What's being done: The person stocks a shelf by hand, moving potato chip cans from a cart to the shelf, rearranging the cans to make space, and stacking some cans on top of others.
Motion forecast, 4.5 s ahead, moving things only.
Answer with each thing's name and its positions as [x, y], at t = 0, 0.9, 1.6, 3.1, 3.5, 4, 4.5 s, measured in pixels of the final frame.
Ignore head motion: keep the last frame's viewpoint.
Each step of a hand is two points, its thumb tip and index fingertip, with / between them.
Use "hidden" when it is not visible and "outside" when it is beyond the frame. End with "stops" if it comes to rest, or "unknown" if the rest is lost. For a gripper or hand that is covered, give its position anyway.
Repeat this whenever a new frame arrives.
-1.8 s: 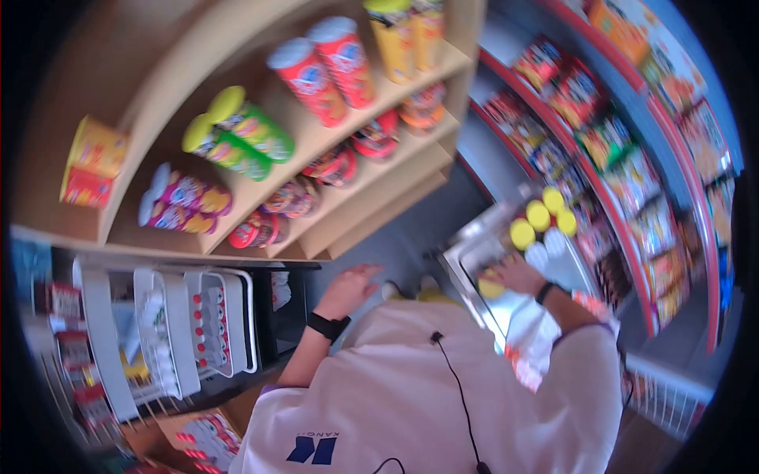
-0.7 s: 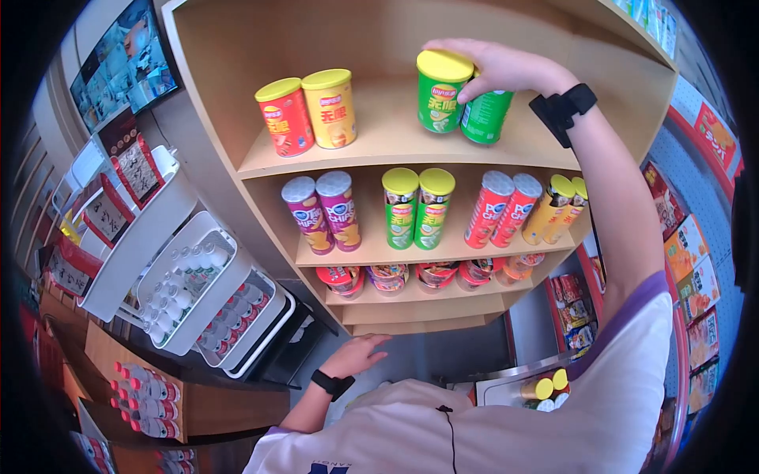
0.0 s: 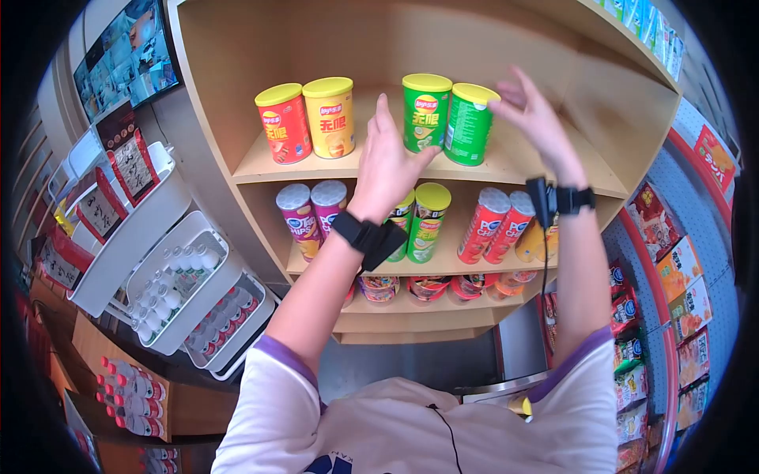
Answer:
left hand: [431, 149]/[383, 97] [426, 152]/[390, 121] [428, 154]/[386, 111] [371, 357]/[377, 351] [366, 353]/[371, 348] [390, 347]/[395, 345] [465, 396]/[475, 392]
right hand: [487, 103]/[511, 70] [447, 158]/[475, 125] [447, 158]/[479, 124] [456, 152]/[494, 118] [449, 149]/[489, 121] [472, 197]/[508, 167] [537, 429]/[546, 416]

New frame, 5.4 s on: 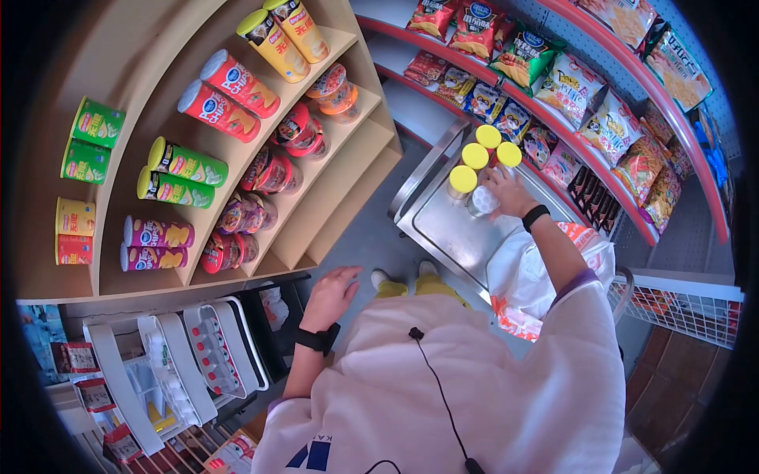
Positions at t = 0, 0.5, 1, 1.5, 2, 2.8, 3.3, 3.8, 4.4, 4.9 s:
dark green chip can with clear lid: [482, 201] [482, 201] [485, 206] [489, 221] [119, 66] [140, 51] [134, 52] [131, 51] [131, 58] [130, 59]
dark green chip can with clear lid: [502, 177] [502, 177] [508, 191] [536, 184] outside [168, 15] [175, 11] [159, 20] stops
left hand: [356, 285]/[358, 271] [421, 255]/[429, 238] [484, 203]/[492, 183] [483, 240]/[490, 194] [102, 76]/[81, 70] [148, 57]/[108, 70] [148, 55]/[111, 67] [152, 50]/[108, 66] [138, 53]/[107, 74] [186, 106]/[144, 102]
right hand: [495, 220]/[481, 184] [497, 213]/[481, 184] [511, 199]/[505, 177] [542, 196]/[556, 152] outside [161, 43]/outside [172, 31]/[180, 1] [172, 25]/outside [521, 125]/[521, 113] [491, 164]/[461, 144]

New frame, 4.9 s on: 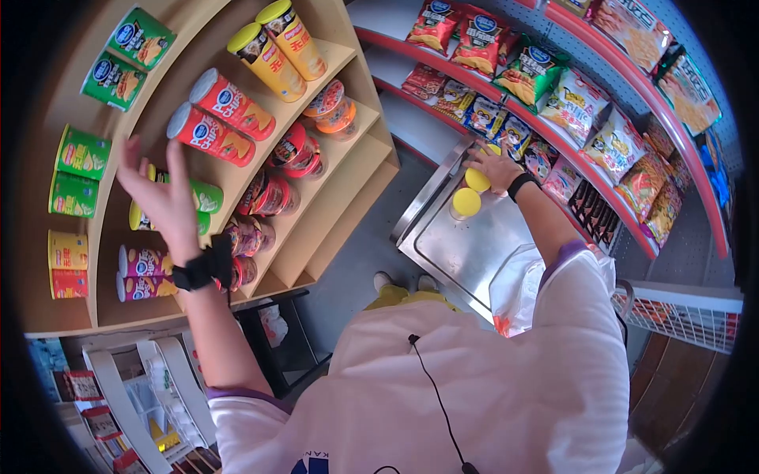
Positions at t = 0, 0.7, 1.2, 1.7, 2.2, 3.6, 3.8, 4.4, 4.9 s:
pink chip can with yellow lid: [476, 181] [476, 181] [476, 181] [476, 181] [476, 181] outside outside outside outside
pink chip can with yellow lid: [489, 154] hidden hidden hidden [489, 160] outside outside outside outside
left hand: [174, 141]/[128, 136] [240, 227]/[213, 211] [266, 242]/[239, 223] [287, 249]/[266, 229] [457, 198]/[459, 171] outside outside outside outside
right hand: [495, 185]/[465, 165] [484, 172]/[468, 166] [488, 174]/[469, 167] [500, 194]/[468, 165] [489, 170]/[480, 146] unknown

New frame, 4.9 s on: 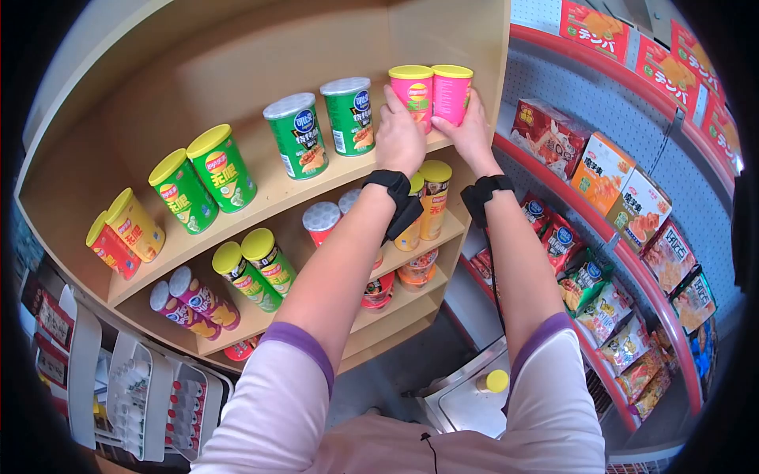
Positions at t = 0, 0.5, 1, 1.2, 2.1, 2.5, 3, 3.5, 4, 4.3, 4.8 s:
yellow Lay's chip can: [492, 383] [492, 383] [492, 383] [492, 383] [492, 383] [492, 383] [492, 383] [492, 383] [495, 379] [499, 384] [426, 404]
red Lay's chip can with yellow lid: [532, 371] [532, 371] [532, 371] [532, 371] [532, 371] [532, 371] [532, 371] [533, 367] [528, 392] [527, 401] [516, 387]
left hand: [421, 123]/[383, 88] [421, 126]/[385, 89] [427, 146]/[403, 99] [409, 205]/[396, 161] [318, 162]/[271, 138] [319, 172]/[268, 142] [356, 298]/[357, 278] [462, 401]/[479, 374] [489, 390]/[505, 376] [497, 394]/[509, 383] [426, 400]/[421, 364]
right hand: [437, 118]/[470, 86] [443, 119]/[466, 96] [439, 120]/[467, 98] [447, 119]/[474, 98] [344, 147]/[373, 112] [348, 147]/[374, 109] [531, 296]/[537, 279] [525, 378]/[537, 355] [522, 393]/[539, 379] [523, 403]/[538, 387] [536, 372]/[530, 353]

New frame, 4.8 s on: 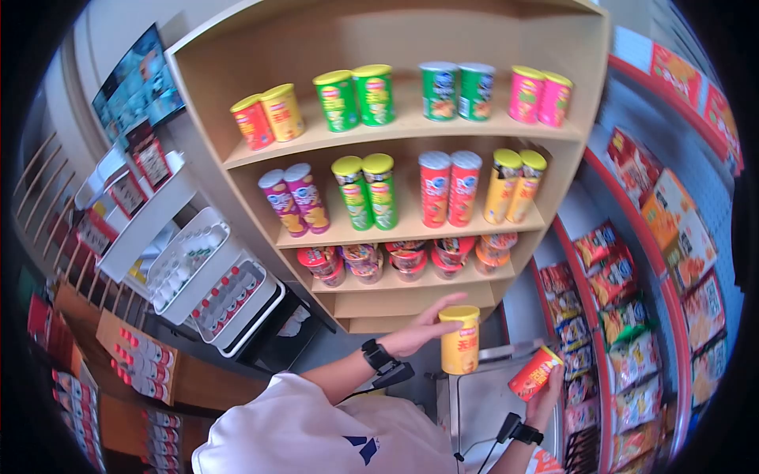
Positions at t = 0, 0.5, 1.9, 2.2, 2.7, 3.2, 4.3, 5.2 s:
yellow Lay's chip can: [459, 340] [297, 186] [249, 74] stops
red Lay's chip can with yellow lid: [535, 374] [420, 322] [399, 299] [401, 292] [343, 50] [345, 39] [346, 46] [346, 46]
left hand: [462, 329]/[471, 300] [266, 153]/[283, 143] [237, 70]/[243, 44] [232, 72]/[236, 51] [208, 157]/[194, 140] [234, 247]/[236, 245] [274, 256]/[276, 253] [302, 294]/[306, 287]
right hand: [558, 367]/[559, 351] [454, 306]/[426, 304] [424, 283]/[406, 282] [420, 276]/[408, 273] [363, 26]/[371, 19] [346, 16]/[356, 16] [364, 38]/[392, 24] [334, 322]/[333, 312]

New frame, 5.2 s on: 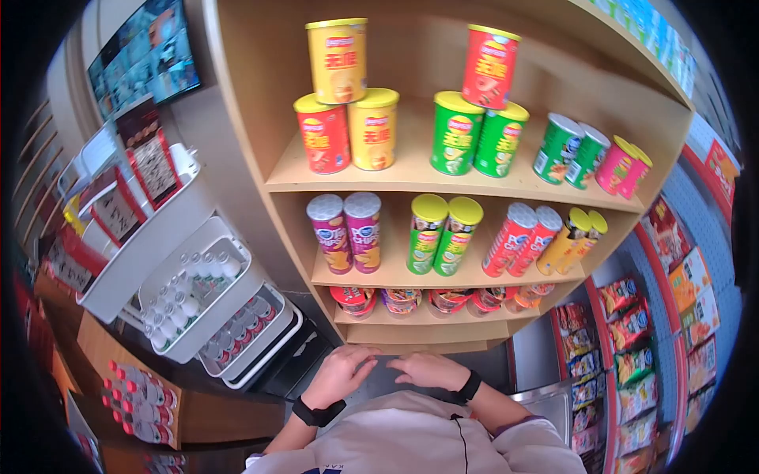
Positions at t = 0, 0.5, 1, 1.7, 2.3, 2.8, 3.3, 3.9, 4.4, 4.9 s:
left hand: [374, 363]/[377, 353] [384, 384]/[393, 367] [382, 406]/[395, 392] [444, 454]/[460, 437] [575, 242]/[567, 184] [575, 178]/[549, 116] [571, 177]/[542, 119] [568, 179]/[551, 123] [569, 181]/[553, 125] [564, 181]/[544, 124]
right hand: [397, 383]/[392, 370] [404, 403]/[405, 392] [396, 433]/[401, 425] outside/[443, 461] [550, 392]/[553, 377] [623, 198]/[635, 193] [602, 182]/[624, 181] [606, 183]/[628, 176] [602, 183]/[620, 175] [619, 180]/[631, 179]

